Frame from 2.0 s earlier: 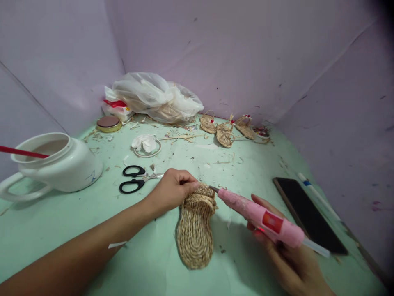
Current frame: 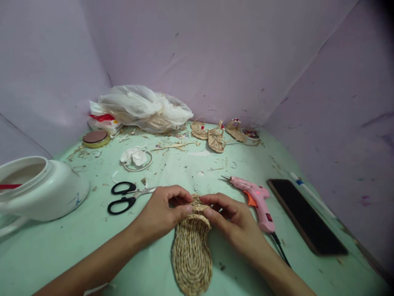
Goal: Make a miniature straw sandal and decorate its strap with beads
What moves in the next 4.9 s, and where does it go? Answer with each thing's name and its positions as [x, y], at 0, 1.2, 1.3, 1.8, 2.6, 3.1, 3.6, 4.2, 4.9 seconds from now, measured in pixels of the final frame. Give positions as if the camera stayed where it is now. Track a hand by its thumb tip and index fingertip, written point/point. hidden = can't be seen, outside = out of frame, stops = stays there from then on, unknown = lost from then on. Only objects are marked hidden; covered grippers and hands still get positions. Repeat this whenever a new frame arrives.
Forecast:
left hand: [195, 208]/[193, 205] [192, 209]/[191, 206] [193, 212]/[192, 211] [193, 214]/[195, 219] [196, 208]/[198, 212] [198, 208]/[201, 208] [197, 208]/[204, 206] [197, 207]/[203, 206] [196, 208]/[199, 207]
right hand: [203, 209]/[197, 201] [206, 208]/[202, 202] [207, 208]/[203, 203] [207, 217]/[215, 212] [206, 217]/[209, 219] [206, 216]/[209, 216] [207, 216]/[209, 218] [207, 214]/[207, 212] [221, 207]/[216, 204]

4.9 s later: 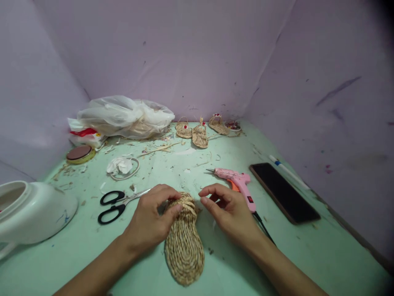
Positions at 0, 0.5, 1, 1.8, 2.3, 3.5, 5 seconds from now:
woven straw sandal: [184, 238] [184, 240] [184, 239] [183, 239] [183, 239] [184, 220] [179, 267]
left hand: [179, 203]/[183, 202] [180, 209]/[184, 207] [179, 208]/[182, 207] [178, 207]/[182, 207] [178, 208]/[183, 209] [168, 228]/[170, 227] [193, 248]/[197, 237]
right hand: [203, 198]/[199, 197] [203, 202]/[198, 200] [202, 201]/[198, 201] [202, 202]/[197, 202] [202, 202]/[198, 202] [187, 228]/[194, 223] [198, 227]/[196, 221]

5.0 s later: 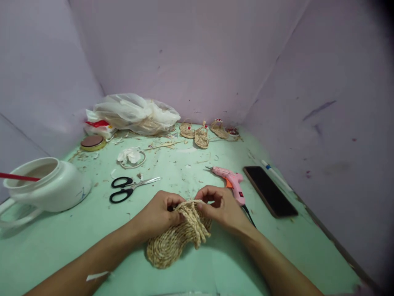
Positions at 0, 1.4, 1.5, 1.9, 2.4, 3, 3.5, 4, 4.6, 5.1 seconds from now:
woven straw sandal: [179, 235] [184, 244] [185, 246] [184, 252] [185, 253] [184, 246] [182, 226] [180, 232] [179, 227] [181, 216]
left hand: [191, 222]/[194, 216] [175, 220]/[182, 224] [176, 220]/[182, 224] [177, 220]/[181, 226] [179, 219]/[183, 225] [183, 220]/[194, 225] [183, 213]/[189, 197] [183, 211]/[193, 209] [181, 208]/[189, 204] [178, 203]/[184, 190]
right hand: [196, 207]/[195, 203] [190, 208]/[190, 208] [190, 211]/[190, 212] [189, 224]/[193, 217] [188, 222]/[190, 218] [190, 215]/[193, 211] [193, 201]/[189, 187] [195, 207]/[187, 203] [193, 207]/[188, 193] [193, 202]/[191, 188]

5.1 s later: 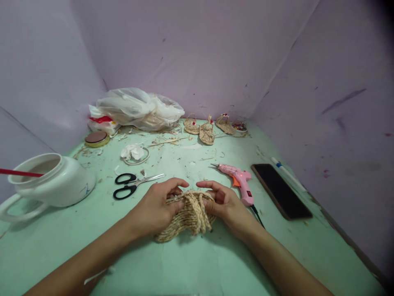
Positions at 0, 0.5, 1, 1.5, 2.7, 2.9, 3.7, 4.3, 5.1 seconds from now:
woven straw sandal: [185, 215] [180, 204] [187, 228] [191, 202] [198, 206] [198, 208] [196, 206] [195, 200] [189, 194]
left hand: [182, 202]/[188, 188] [179, 193]/[177, 188] [179, 217]/[161, 225] [188, 206]/[174, 209] [189, 202]/[182, 209] [190, 204]/[183, 211] [190, 203]/[181, 209] [192, 201]/[180, 207] [187, 197]/[180, 205]
right hand: [198, 201]/[196, 187] [207, 187]/[206, 190] [214, 186]/[211, 182] [215, 198]/[206, 182] [214, 182]/[211, 189] [211, 184]/[210, 183] [216, 185]/[205, 176] [223, 185]/[229, 168] [194, 205]/[192, 190]

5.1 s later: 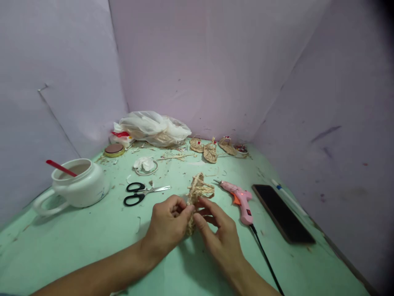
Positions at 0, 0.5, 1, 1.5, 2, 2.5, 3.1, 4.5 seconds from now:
woven straw sandal: [194, 203] [199, 201] [195, 210] [194, 213] [197, 214] [195, 216] [196, 220] [194, 222]
left hand: [192, 206]/[186, 213] [194, 216]/[201, 214] [191, 207]/[187, 190] [186, 202]/[184, 200] [184, 210]/[186, 202] [186, 217]/[188, 213] [186, 221]/[188, 221] [186, 221]/[189, 223]
right hand: [198, 213]/[197, 200] [207, 202]/[204, 197] [201, 216]/[195, 211] [202, 216]/[196, 213] [210, 215]/[207, 214] [208, 216]/[203, 213] [205, 215]/[202, 222] [210, 220]/[200, 230]

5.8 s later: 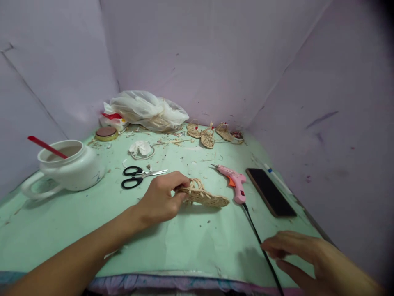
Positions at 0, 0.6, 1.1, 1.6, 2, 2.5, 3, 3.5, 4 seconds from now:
woven straw sandal: [201, 196] [195, 190] [201, 192] [201, 198] [200, 200] [201, 199] [200, 202] [202, 202] [203, 200]
left hand: [182, 192]/[187, 193] [171, 179]/[183, 184] [181, 175]/[181, 175] [187, 186]/[187, 189] [188, 188]/[185, 189] [186, 185]/[186, 188] [184, 181]/[183, 178] [184, 181]/[184, 183] [184, 189]/[185, 194]
right hand: [270, 259]/[260, 247] [202, 186]/[204, 166] [203, 186]/[200, 184] [200, 191]/[199, 192] [198, 194]/[195, 193] [199, 194]/[195, 194] [199, 196]/[198, 196] [200, 196]/[205, 198] [201, 195]/[203, 196]

